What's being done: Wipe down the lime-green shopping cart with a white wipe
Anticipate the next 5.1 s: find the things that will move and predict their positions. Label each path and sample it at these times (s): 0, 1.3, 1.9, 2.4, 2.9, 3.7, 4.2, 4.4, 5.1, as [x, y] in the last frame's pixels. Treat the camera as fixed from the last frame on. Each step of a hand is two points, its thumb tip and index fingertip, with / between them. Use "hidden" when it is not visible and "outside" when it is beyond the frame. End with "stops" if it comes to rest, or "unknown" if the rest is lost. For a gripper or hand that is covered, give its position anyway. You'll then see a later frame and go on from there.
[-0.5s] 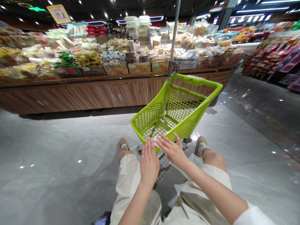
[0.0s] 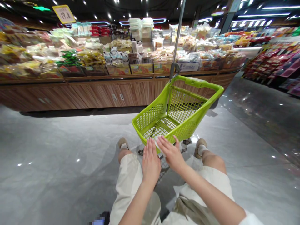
white wipe: [158, 142] [159, 141] [162, 140] [158, 141] [158, 140] [180, 127] [181, 128] [172, 134] [164, 142]
left hand: [155, 156]/[154, 140] [155, 156]/[154, 140] [156, 156]/[154, 140] [157, 154]/[155, 140] [159, 154]/[155, 140] [161, 154]/[157, 141] [165, 156]/[161, 142] stops
right hand: [170, 150]/[158, 139] [172, 149]/[159, 139] [176, 148]/[164, 137] [171, 151]/[159, 140] [169, 152]/[157, 140] [187, 137]/[178, 125] [190, 138]/[179, 127] [182, 147]/[171, 134] [179, 153]/[164, 143]

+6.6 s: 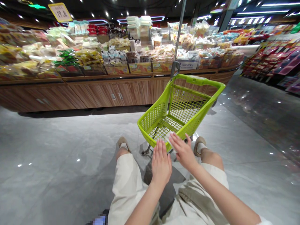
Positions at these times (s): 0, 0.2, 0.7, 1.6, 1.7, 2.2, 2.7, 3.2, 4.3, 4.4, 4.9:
white wipe: [169, 137] [172, 134] [170, 138] [167, 140] [176, 133] [181, 129] [181, 129] [182, 128] [179, 133] [170, 143] [184, 129]
right hand: [180, 148]/[169, 135] [185, 144]/[173, 133] [185, 146]/[171, 135] [183, 150]/[168, 139] [188, 143]/[175, 131] [191, 139]/[179, 127] [191, 139]/[180, 127] [192, 139]/[180, 127] [187, 140]/[176, 130] [181, 146]/[169, 137] [191, 135]/[182, 123]

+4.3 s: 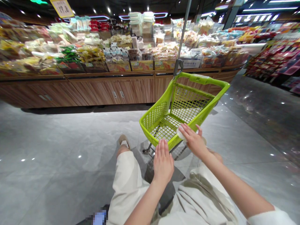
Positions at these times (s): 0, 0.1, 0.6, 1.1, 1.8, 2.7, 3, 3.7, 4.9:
white wipe: [180, 132] [171, 142] [185, 128] [183, 130] [186, 126] [169, 139] [188, 124] [177, 132] [171, 138]
right hand: [189, 139]/[177, 129] [182, 145]/[170, 136] [192, 134]/[184, 122] [192, 137]/[179, 128] [193, 135]/[183, 123] [178, 151]/[166, 140] [194, 135]/[184, 123] [183, 145]/[173, 133] [179, 151]/[168, 140]

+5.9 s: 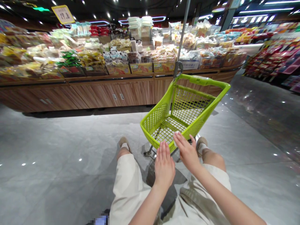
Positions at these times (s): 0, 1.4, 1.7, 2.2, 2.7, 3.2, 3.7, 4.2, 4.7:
white wipe: [176, 134] [182, 130] [175, 136] [182, 130] [188, 125] [189, 124] [186, 128] [177, 134] [169, 140]
right hand: [183, 148]/[173, 135] [190, 142]/[178, 131] [182, 151]/[172, 138] [188, 144]/[178, 132] [192, 140]/[183, 127] [194, 137]/[184, 125] [192, 140]/[181, 128] [187, 147]/[174, 136] [181, 155]/[168, 143]

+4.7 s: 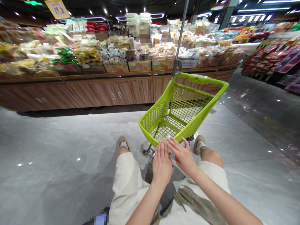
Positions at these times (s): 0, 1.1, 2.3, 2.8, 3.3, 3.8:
white wipe: [168, 138] [177, 132] [182, 126] [189, 122] [189, 122] [184, 125]
right hand: [180, 152]/[167, 141] [183, 146]/[173, 133] [187, 141]/[178, 128] [193, 134]/[184, 123] [194, 135]/[184, 123] [190, 138]/[179, 127]

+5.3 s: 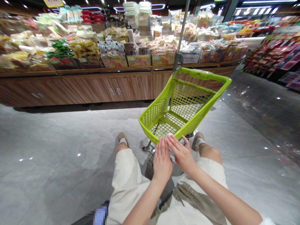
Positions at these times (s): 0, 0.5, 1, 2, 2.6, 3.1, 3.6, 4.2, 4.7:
white wipe: [169, 136] [172, 134] [174, 132] [187, 121] [184, 123] [187, 121] stops
left hand: [167, 156]/[166, 140] [168, 155]/[167, 140] [168, 155]/[167, 140] [169, 155]/[168, 140] [169, 155]/[168, 140] [169, 155]/[168, 140] [169, 156]/[168, 140] [169, 155]/[168, 140] [159, 156]/[162, 144]
right hand: [179, 149]/[167, 138] [181, 148]/[169, 136] [182, 145]/[172, 134] [190, 135]/[181, 124] [189, 138]/[179, 127] [191, 135]/[181, 123] [193, 134]/[183, 122] [191, 136]/[181, 123] [196, 133]/[185, 121]

